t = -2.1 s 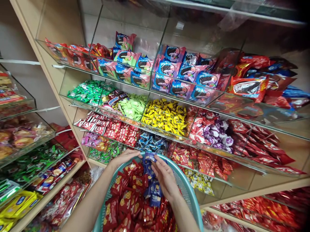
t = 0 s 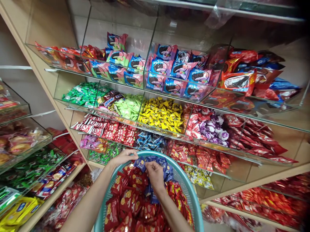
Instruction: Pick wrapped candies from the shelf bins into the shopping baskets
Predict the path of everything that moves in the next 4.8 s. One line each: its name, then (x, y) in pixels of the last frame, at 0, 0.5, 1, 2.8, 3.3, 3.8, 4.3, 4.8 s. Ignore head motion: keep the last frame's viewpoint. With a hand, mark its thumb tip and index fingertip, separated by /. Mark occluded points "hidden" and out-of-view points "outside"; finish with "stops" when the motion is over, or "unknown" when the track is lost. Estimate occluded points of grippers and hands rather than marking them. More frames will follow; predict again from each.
teal plastic basket of candies: (148, 198) (145, 198) (146, 197) (145, 191) (146, 191) (146, 195) (146, 199) (146, 199)
blue candy packet: hidden hidden hidden hidden hidden hidden (166, 166) (164, 174)
right hand: (147, 162)/(146, 168) (166, 166)/(167, 173) (162, 166)/(165, 175) unknown

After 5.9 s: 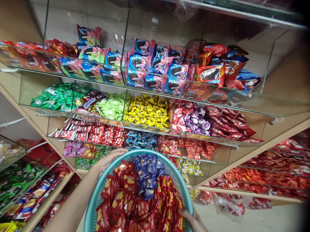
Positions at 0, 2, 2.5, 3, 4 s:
teal plastic basket of candies: (139, 198) (135, 192) (138, 194) (139, 195) (140, 198)

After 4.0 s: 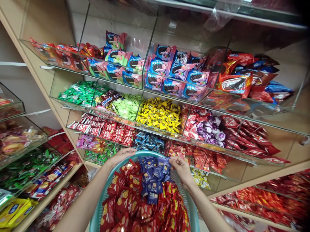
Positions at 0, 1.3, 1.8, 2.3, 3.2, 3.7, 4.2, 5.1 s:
left hand: (135, 153)/(138, 151) (135, 153)/(138, 151) (135, 153)/(137, 151) (135, 153)/(137, 151) (135, 153)/(137, 151) (135, 153)/(137, 151) (134, 153)/(137, 151) (136, 160)/(136, 159)
right hand: (170, 158)/(170, 159) (160, 146)/(161, 141) (160, 140)/(158, 138) (159, 136)/(156, 134) (152, 135)/(153, 132) unknown

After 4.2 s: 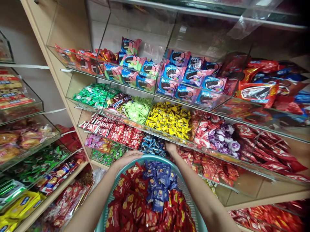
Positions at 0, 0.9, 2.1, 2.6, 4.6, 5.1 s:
blue candy packet: hidden (145, 159) (159, 158) (163, 171) hidden hidden
left hand: (142, 157)/(144, 155) (143, 164)/(143, 163) (143, 161)/(145, 162) stops
right hand: (166, 139)/(164, 142) (152, 159)/(152, 161) (165, 154)/(163, 155) (166, 166)/(166, 171) (162, 142)/(161, 142) (169, 144)/(168, 145)

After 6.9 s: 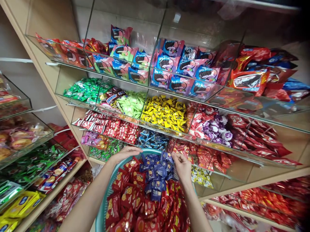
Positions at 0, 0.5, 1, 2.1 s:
blue candy packet: (167, 157) (166, 186) (157, 192) hidden
right hand: (173, 154)/(172, 155) (169, 181)/(170, 184) (160, 188)/(163, 193) (193, 193)/(190, 187)

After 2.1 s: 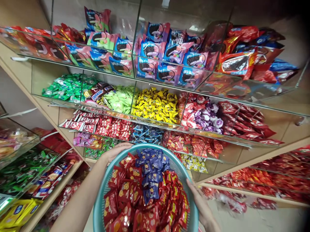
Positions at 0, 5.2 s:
teal plastic basket of candies: (145, 193) outside

